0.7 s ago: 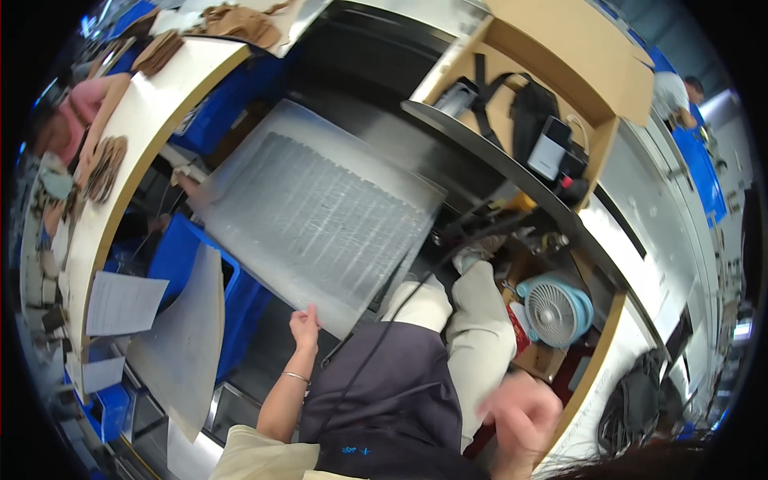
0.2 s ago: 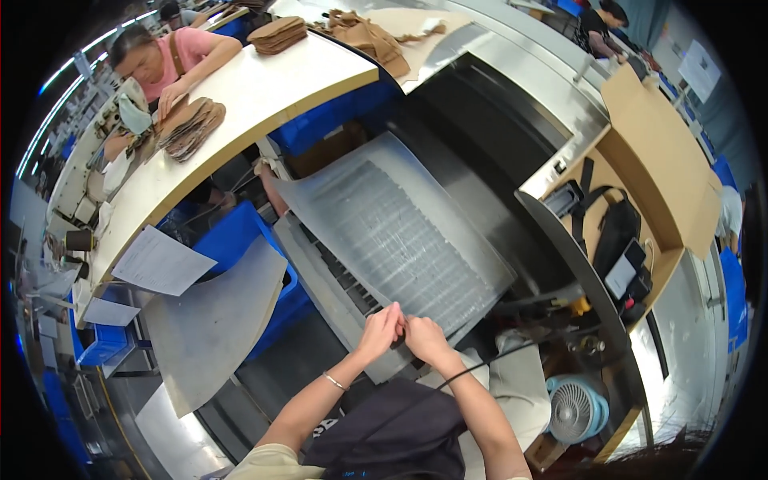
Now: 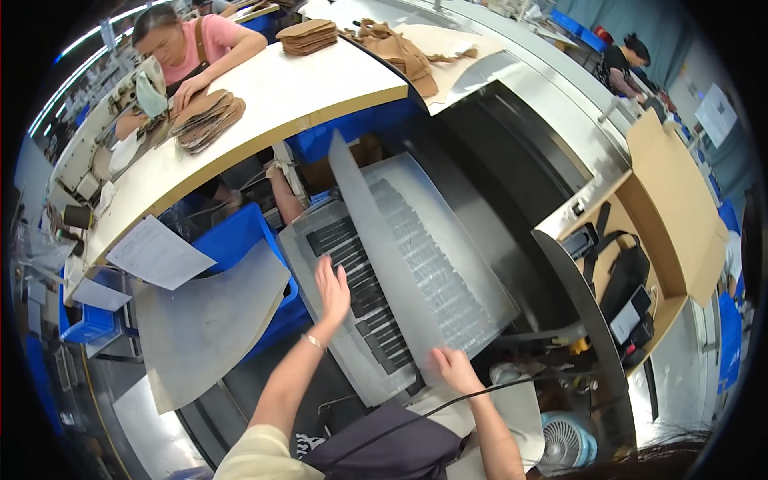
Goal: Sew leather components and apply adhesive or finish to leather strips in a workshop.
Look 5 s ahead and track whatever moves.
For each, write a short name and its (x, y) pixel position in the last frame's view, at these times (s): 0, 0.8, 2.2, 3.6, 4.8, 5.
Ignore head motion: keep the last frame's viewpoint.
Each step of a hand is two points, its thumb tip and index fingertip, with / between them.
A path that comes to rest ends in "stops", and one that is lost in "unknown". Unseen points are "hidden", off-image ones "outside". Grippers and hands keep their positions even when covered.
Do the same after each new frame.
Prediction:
translucent plastic sheet: (414, 258) (435, 233) (478, 219) (496, 238) (522, 233) (512, 231)
bunch of black zipper strips: (362, 294) (362, 294) (386, 273) (399, 276) (397, 276) (392, 273)
left hand: (341, 269)/(328, 257) (326, 214)/(326, 215) (410, 212)/(403, 199) (424, 298)/(421, 292) (409, 291)/(404, 268) (446, 249)/(434, 229)
right hand: (432, 353)/(432, 359) (437, 303)/(427, 307) (479, 332)/(473, 318) (533, 303)/(526, 288) (566, 300)/(561, 276) (550, 310)/(546, 286)

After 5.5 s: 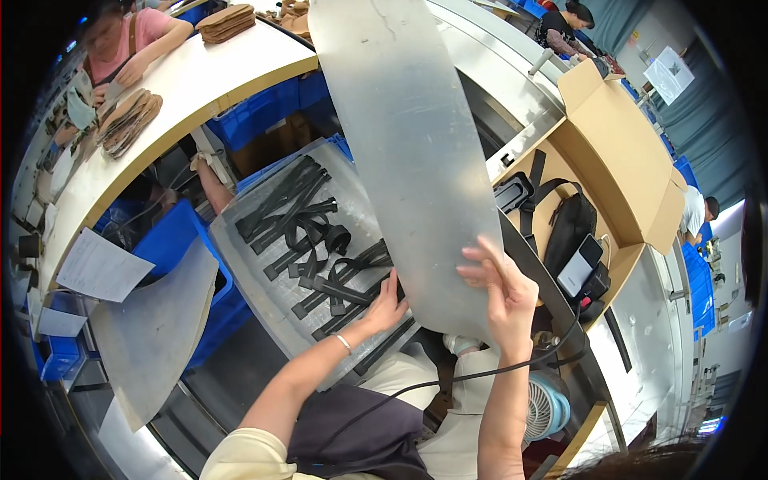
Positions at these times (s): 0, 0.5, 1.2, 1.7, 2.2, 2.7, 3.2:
translucent plastic sheet: (410, 170) (411, 136) (162, 344) (145, 336) (151, 331) stops
bunch of black zipper strips: (318, 258) (323, 251) (336, 258) stops
left hand: (401, 297)/(394, 270) (387, 291)/(377, 263) (172, 420)/(150, 407) (155, 390)/(142, 384) (233, 347)/(240, 354) (376, 308)/(371, 305) (374, 324)/(378, 308)
right hand: (489, 262)/(481, 238) (478, 289)/(479, 256) (377, 392)/(356, 385) (398, 376)/(399, 350) (420, 347)/(427, 328) (421, 340)/(423, 332) (393, 317)/(380, 321)

